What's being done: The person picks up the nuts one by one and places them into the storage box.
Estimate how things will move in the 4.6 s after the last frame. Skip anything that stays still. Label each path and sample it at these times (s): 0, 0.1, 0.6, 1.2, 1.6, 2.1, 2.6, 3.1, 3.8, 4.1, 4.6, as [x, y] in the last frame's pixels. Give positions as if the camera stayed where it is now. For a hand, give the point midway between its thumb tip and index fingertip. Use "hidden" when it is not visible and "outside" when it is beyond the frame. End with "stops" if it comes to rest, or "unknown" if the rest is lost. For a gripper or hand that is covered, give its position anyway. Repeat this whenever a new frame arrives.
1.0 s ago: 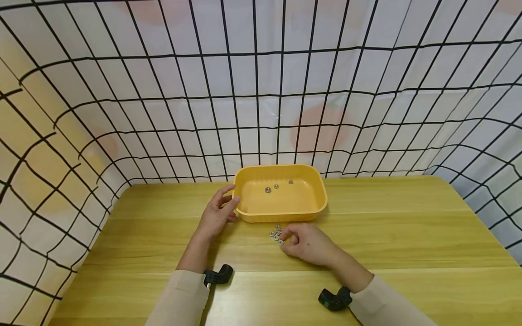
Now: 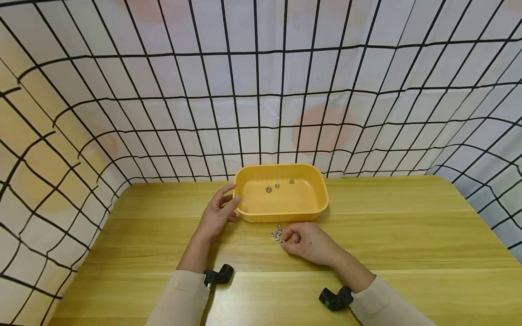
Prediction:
small silver nut: [282, 242] [282, 241] [282, 241] [286, 235] [289, 229] [295, 216] [294, 202] [289, 195] [282, 188] [281, 188] [281, 196]
right hand: [285, 244] [285, 244] [285, 244] [288, 238] [292, 232] [298, 220] [298, 205] [292, 198] [285, 190] stops

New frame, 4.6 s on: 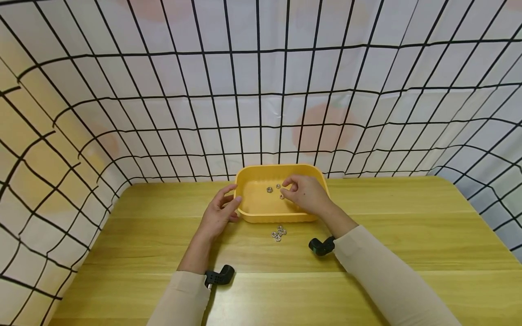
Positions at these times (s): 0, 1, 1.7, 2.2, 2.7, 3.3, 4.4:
right hand: [285, 190] [286, 182] [288, 196] [291, 214] [291, 233] [289, 237] [287, 238]

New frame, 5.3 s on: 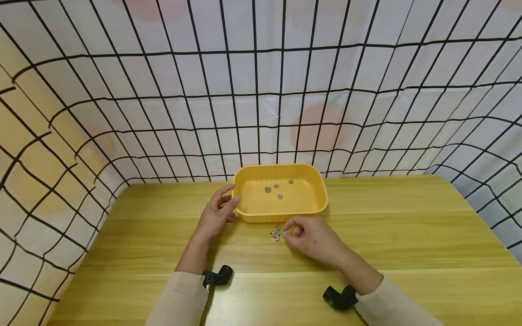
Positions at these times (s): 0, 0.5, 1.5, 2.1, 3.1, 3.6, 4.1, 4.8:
small silver nut: [285, 233] [288, 223] [291, 202] [290, 193] [286, 182] [274, 187] stops
right hand: [286, 236] [290, 227] [294, 205] [292, 194] [289, 184] stops

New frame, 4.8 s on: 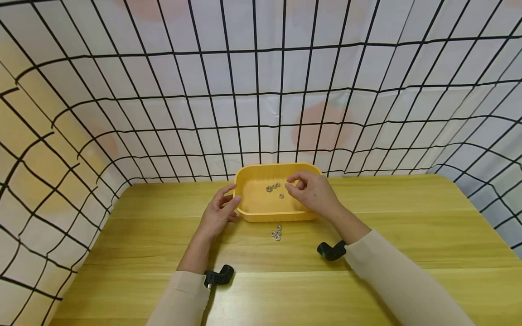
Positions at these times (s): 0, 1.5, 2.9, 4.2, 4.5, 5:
small silver nut: [278, 234] [278, 234] [276, 236] [276, 234] [279, 230] [285, 215]
right hand: [290, 185] [287, 237] [277, 238] [278, 237] [282, 233] [288, 218]

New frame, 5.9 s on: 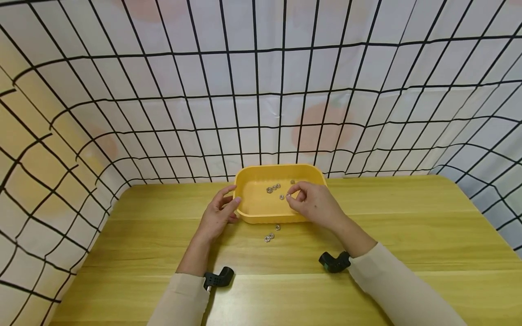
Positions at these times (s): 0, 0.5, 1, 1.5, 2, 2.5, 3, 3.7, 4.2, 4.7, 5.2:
small silver nut: [288, 197] [288, 186] [287, 184] [276, 193] stops
right hand: [291, 197] [290, 189] [290, 184] [290, 182] [290, 181] [289, 179] [285, 188] [284, 215] [282, 235] [276, 237] [275, 240]

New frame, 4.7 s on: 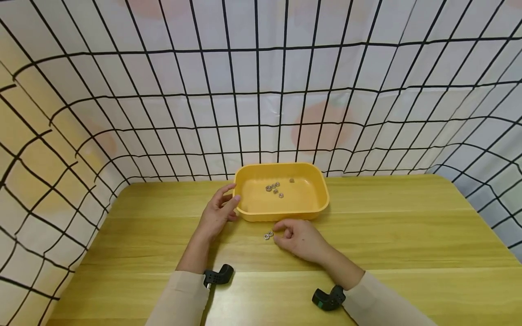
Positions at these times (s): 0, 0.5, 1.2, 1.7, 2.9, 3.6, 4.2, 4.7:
small silver nut: [271, 234] [270, 235] [271, 237] [269, 238] [295, 202] [294, 185] [288, 178] [286, 176]
right hand: [276, 235] [274, 238] [273, 239] [271, 241] [297, 205] [297, 187] [290, 179] [287, 177]

